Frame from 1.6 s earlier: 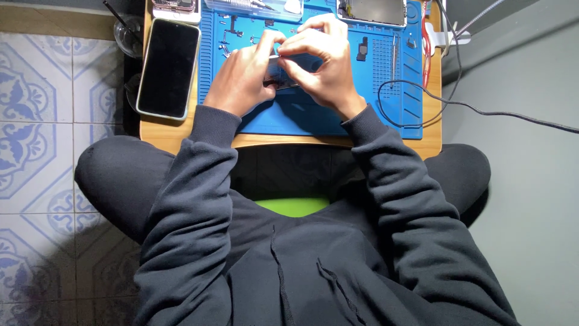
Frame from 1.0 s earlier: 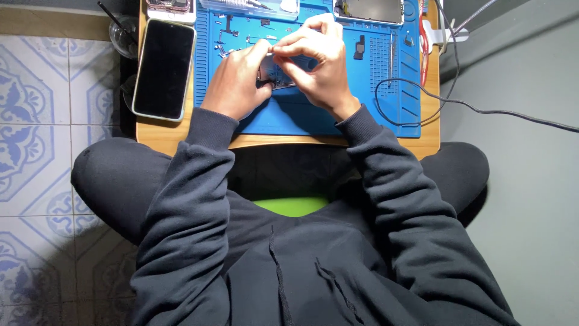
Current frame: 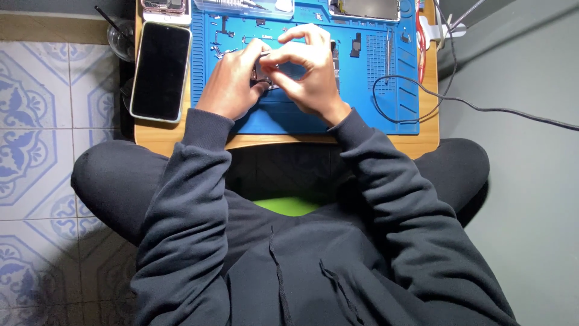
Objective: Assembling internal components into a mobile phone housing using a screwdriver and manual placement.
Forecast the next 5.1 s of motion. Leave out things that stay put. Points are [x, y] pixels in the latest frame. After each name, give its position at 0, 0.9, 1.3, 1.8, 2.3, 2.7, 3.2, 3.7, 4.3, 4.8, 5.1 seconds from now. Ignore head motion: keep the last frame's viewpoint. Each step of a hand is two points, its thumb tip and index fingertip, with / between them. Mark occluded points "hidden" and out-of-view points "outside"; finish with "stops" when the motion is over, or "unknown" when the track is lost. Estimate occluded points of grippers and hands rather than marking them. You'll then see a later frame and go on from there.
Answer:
right hand: [264, 67]/[267, 62] [265, 60]/[275, 52] [267, 62]/[268, 47] [268, 61]/[269, 54] [271, 58]/[267, 45] [268, 60]/[268, 48] [268, 55]/[271, 47] [264, 54]/[271, 51] [264, 59]/[271, 59] [266, 60]/[281, 55] [269, 61]/[281, 56]

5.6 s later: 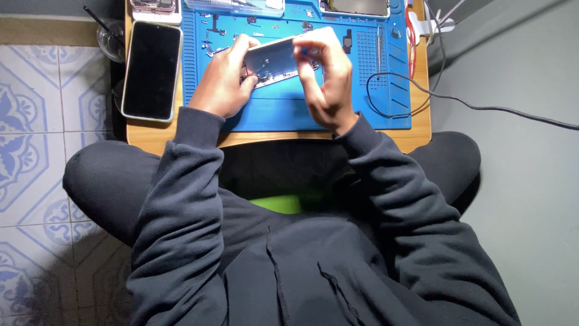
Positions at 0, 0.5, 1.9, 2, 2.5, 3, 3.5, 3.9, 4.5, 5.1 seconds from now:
silver phone housing: [282, 61] [300, 65] [313, 91] [313, 92] [309, 65] [285, 56] [290, 63] stops
small blue screwdriver: [301, 52] hidden hidden hidden hidden [329, 77] [322, 75] [315, 77] [302, 73] [285, 73]
left hand: [254, 78]/[258, 51] [274, 92]/[279, 47] [314, 137]/[300, 71] [314, 137]/[299, 69] [289, 95]/[276, 56] [259, 83]/[260, 67] [260, 85]/[269, 68] [261, 86]/[275, 50] stops
right hand: [303, 56]/[294, 45] [289, 101]/[289, 96] [309, 130]/[310, 122] [311, 132]/[310, 122] [301, 102]/[302, 102] [323, 76]/[312, 66] [311, 76]/[315, 64] [305, 79]/[312, 70] [293, 82]/[306, 65] [279, 81]/[287, 65]

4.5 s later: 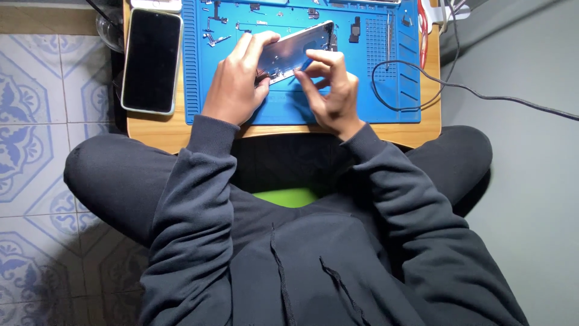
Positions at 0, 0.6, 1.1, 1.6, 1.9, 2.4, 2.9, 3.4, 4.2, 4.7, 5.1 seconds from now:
small blue screwdriver: [306, 64] [288, 64] [285, 65] [277, 60] [277, 60] hidden hidden hidden hidden hidden hidden
left hand: [263, 79]/[277, 39] [263, 78]/[276, 39] [263, 78]/[276, 40] [262, 79]/[276, 41] [264, 77]/[276, 42] [265, 79]/[275, 43] [265, 80]/[275, 43] [261, 79]/[273, 41] [264, 78]/[273, 42] [261, 79]/[273, 41] [263, 81]/[263, 25]
right hand: [296, 73]/[310, 55] [282, 72]/[290, 55] [280, 73]/[286, 56] [274, 66]/[273, 51] [271, 65]/[271, 51] [270, 63]/[268, 50] [271, 62]/[266, 51] [277, 60]/[267, 47] [266, 54]/[263, 47] [260, 52]/[270, 48] [257, 49]/[268, 48]

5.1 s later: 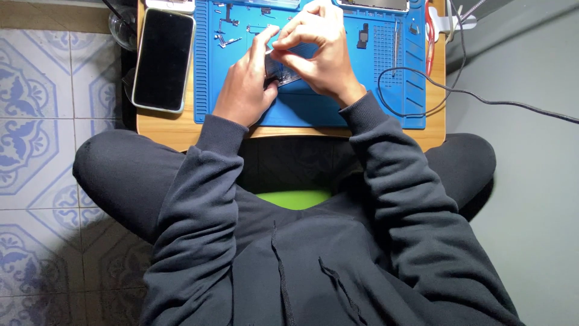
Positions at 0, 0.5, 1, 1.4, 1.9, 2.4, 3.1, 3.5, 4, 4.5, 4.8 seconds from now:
silver phone housing: [303, 56] [303, 57] [303, 57] [303, 56] [301, 59] [311, 47] [321, 61] [316, 68] [309, 77] [310, 76] [315, 64]
left hand: [273, 83]/[275, 28] [274, 84]/[277, 30] [277, 85]/[278, 32] [276, 83]/[278, 34] [274, 80]/[282, 43] [291, 84]/[285, 39] [315, 135]/[300, 50] [325, 129]/[302, 57] [328, 137]/[300, 53] [327, 133]/[302, 52] [326, 124]/[311, 48]
right hand: [268, 52]/[280, 51] [273, 50]/[282, 51] [280, 55]/[287, 52] [277, 54]/[286, 47] [311, 50]/[310, 39] [302, 91]/[300, 89] [317, 106]/[317, 103] [313, 113]/[317, 110] [309, 119]/[318, 116] [310, 125]/[314, 113] [309, 102]/[314, 101]

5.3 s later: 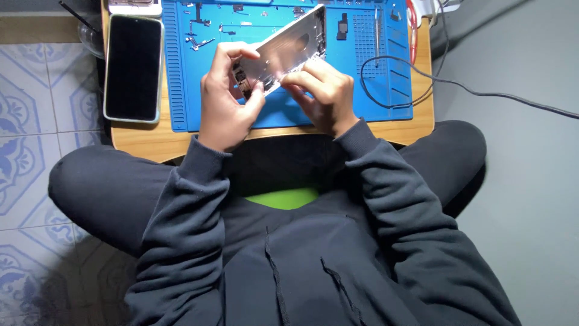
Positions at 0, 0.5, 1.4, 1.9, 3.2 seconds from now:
silver phone housing: [283, 53] [268, 53] stops
small blue screwdriver: hidden hidden [293, 71] [277, 63] [257, 70]
left hand: [259, 83]/[255, 59] [245, 79]/[246, 59] [242, 84]/[251, 43] [242, 83]/[248, 41] [248, 83]/[248, 44]
right hand: [283, 79]/[285, 82] [280, 82]/[274, 61] [288, 78]/[289, 63] [267, 77]/[280, 52] [252, 79]/[257, 60]

